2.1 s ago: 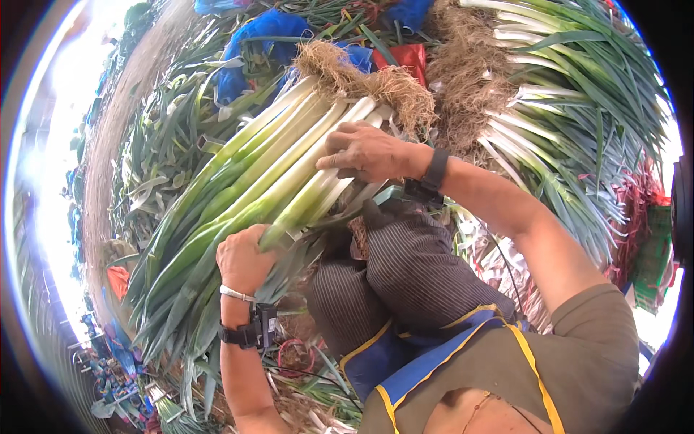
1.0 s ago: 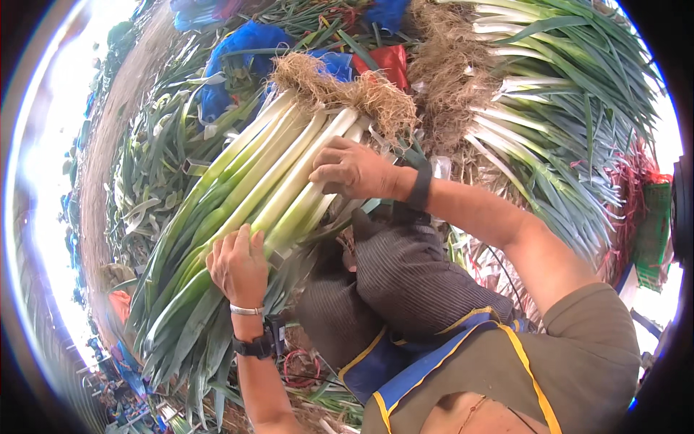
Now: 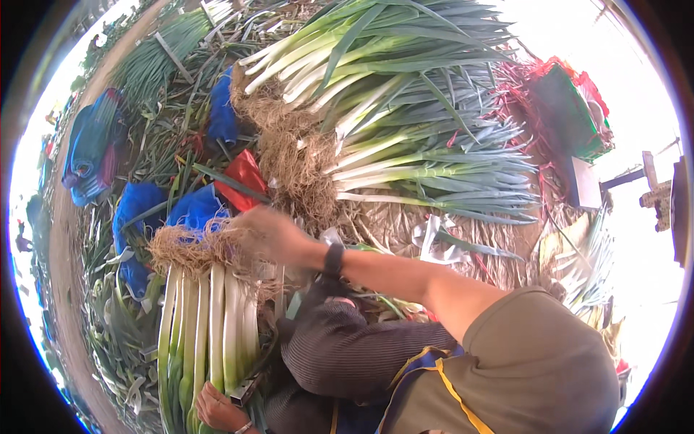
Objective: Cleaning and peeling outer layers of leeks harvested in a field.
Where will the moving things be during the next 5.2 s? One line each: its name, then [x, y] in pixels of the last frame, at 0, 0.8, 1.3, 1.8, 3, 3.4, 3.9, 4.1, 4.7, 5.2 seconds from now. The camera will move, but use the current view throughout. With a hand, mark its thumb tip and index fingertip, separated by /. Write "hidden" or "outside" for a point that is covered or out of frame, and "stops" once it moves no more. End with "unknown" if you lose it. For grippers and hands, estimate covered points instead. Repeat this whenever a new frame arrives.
large leek with fanned leaves: [390, 150] [398, 145] [472, 173] [433, 262] [272, 396] [267, 404] [269, 408] outside outside outside
left hand: [210, 382]/[207, 385] [210, 381]/[209, 384] [204, 373]/[203, 381] [214, 371]/[209, 370] unknown
right hand: [253, 238]/[243, 224] [389, 148]/[378, 151] [427, 186]/[417, 188] [370, 398]/[343, 385] [316, 356]/[276, 301] [330, 294]/[313, 264] [360, 330]/[355, 326] [369, 315]/[361, 312] [333, 281]/[330, 270] [338, 391]/[327, 389]

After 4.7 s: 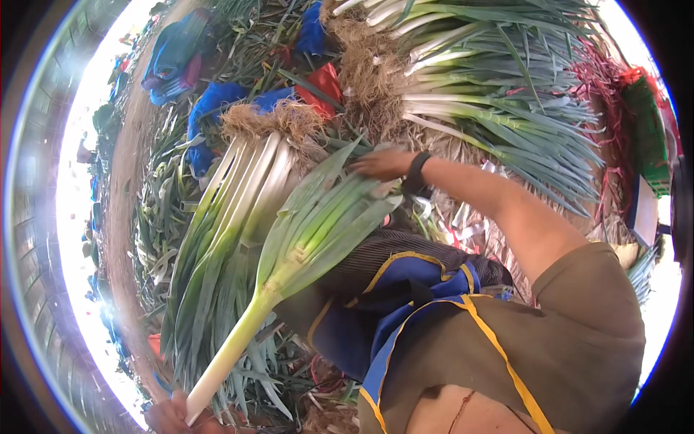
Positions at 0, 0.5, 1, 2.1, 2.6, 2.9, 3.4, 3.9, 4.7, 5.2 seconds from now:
large leek with fanned leaves: [264, 301] [245, 332] [230, 351] [242, 341] [261, 335] [273, 315] [271, 328] [269, 334] [294, 293] [290, 322]
right hand: [367, 183]/[368, 175] [321, 244]/[314, 243] [421, 195]/[420, 189] [359, 223]/[357, 217] [365, 198]/[361, 190] [391, 155]/[388, 153] [369, 188]/[358, 181] [345, 203]/[349, 197] [348, 195]/[349, 193] [347, 135]/[352, 113]

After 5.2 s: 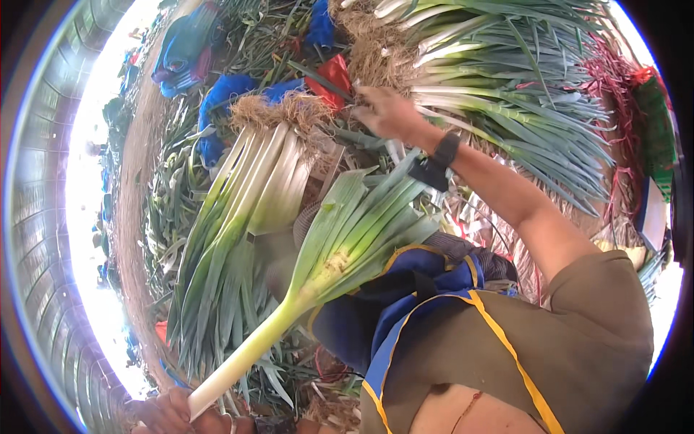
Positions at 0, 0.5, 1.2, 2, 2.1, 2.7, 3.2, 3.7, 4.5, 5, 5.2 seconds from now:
large leek with fanned leaves: [293, 306] [301, 292] [252, 191] [245, 205] [235, 206] [312, 272] [334, 279] [344, 291] [182, 25] hidden [41, 113]
left hand: outside [133, 431]/outside [32, 215]/[41, 177] [76, 243]/[72, 228] [84, 247]/[84, 234] [201, 352]/[208, 350] [281, 404]/[263, 417] [281, 362]/[276, 359] [249, 398]/[237, 399] unknown
right hand: [360, 119]/[365, 97] [333, 219]/[313, 197] [241, 225]/[222, 173] [342, 167]/[319, 117] [297, 206]/[261, 173] [311, 281]/[307, 276] [357, 267]/[345, 263] [365, 280]/[353, 277] [196, 47]/[177, 12] unknown

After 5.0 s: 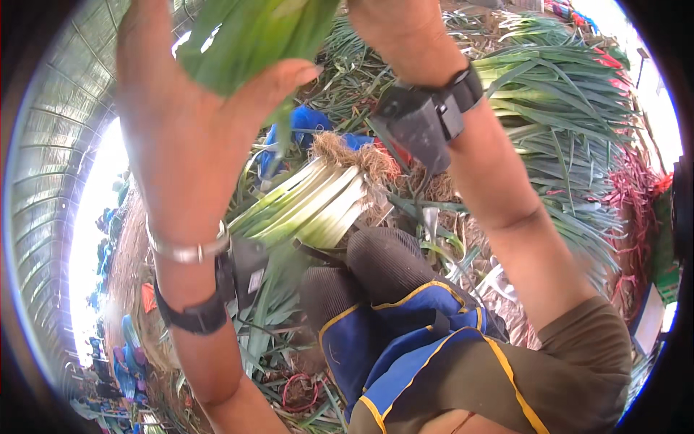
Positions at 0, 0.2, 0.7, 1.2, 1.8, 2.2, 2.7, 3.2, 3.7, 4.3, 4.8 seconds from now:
large leek with fanned leaves: [271, 27] [273, 36] [224, 194] [268, 214] [262, 220] [262, 215] [257, 211] [266, 221] [270, 230] [276, 224] [293, 211]
left hand: [290, 54]/outside [263, 82]/outside [162, 228]/[170, 190] [237, 242]/[238, 215] [242, 237]/[242, 210] [268, 233]/[266, 229] [272, 239]/[267, 239] [279, 233]/[270, 233] [262, 227]/[256, 215] [268, 224]/[262, 225] [277, 219]/[268, 225]

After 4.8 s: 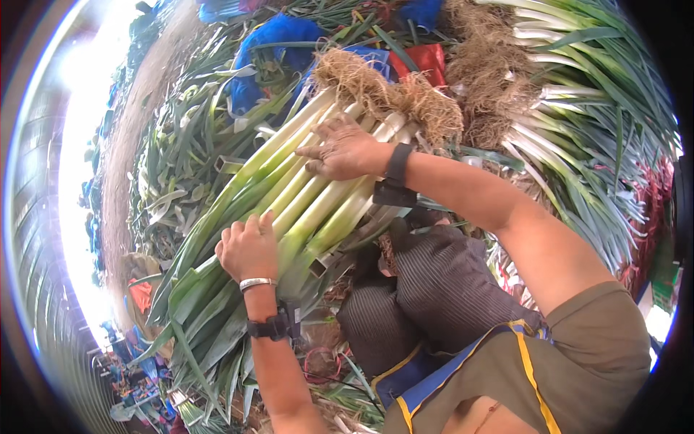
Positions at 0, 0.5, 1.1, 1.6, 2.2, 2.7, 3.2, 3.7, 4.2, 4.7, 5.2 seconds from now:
slender leek with curved base: hidden [561, 162] [561, 162] [563, 162] [629, 144] hidden [631, 69] [553, 188] [545, 203] stops
long leek with bushy roots: hidden [596, 32] [596, 32] [596, 32] [596, 32] [596, 32] [596, 32] [596, 32] [596, 32] [564, 4] [610, 116]
right hand: [310, 167]/[302, 150] [321, 152]/[314, 130] [516, 143]/[514, 143] [542, 148]/[537, 148] [581, 98]/[582, 96] [453, 51]/[449, 16] [471, 119]/[464, 90] [516, 179]/[516, 176] [530, 19]/[527, 4] [538, 25]/[530, 12] [583, 142]/[585, 123]

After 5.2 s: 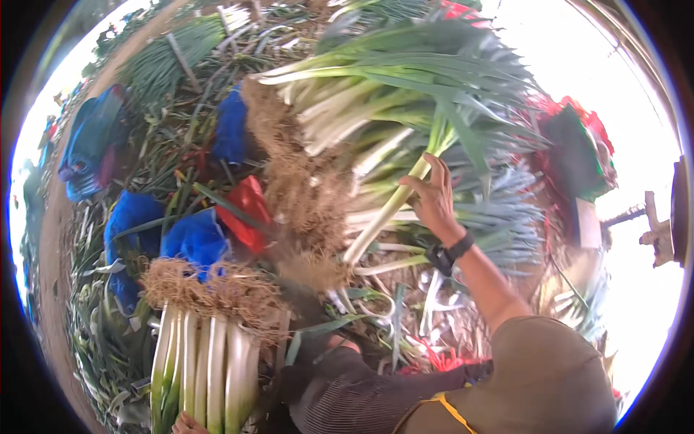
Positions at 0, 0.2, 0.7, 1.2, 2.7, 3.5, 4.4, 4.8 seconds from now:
long leek with bushy roots: [419, 171] [452, 196] [540, 342] [205, 406] [175, 415] [179, 401] [183, 398] [183, 404]
left hand: [183, 411]/[185, 423] [183, 408]/[183, 419] [177, 399]/[179, 411] [181, 396]/[181, 405] [191, 407]/[193, 419] [189, 410]/[191, 420] [185, 397]/[179, 397] [178, 421]/[173, 418]
right hand: [418, 191]/[409, 175] [429, 224]/[431, 209] [419, 214]/[412, 228] unknown

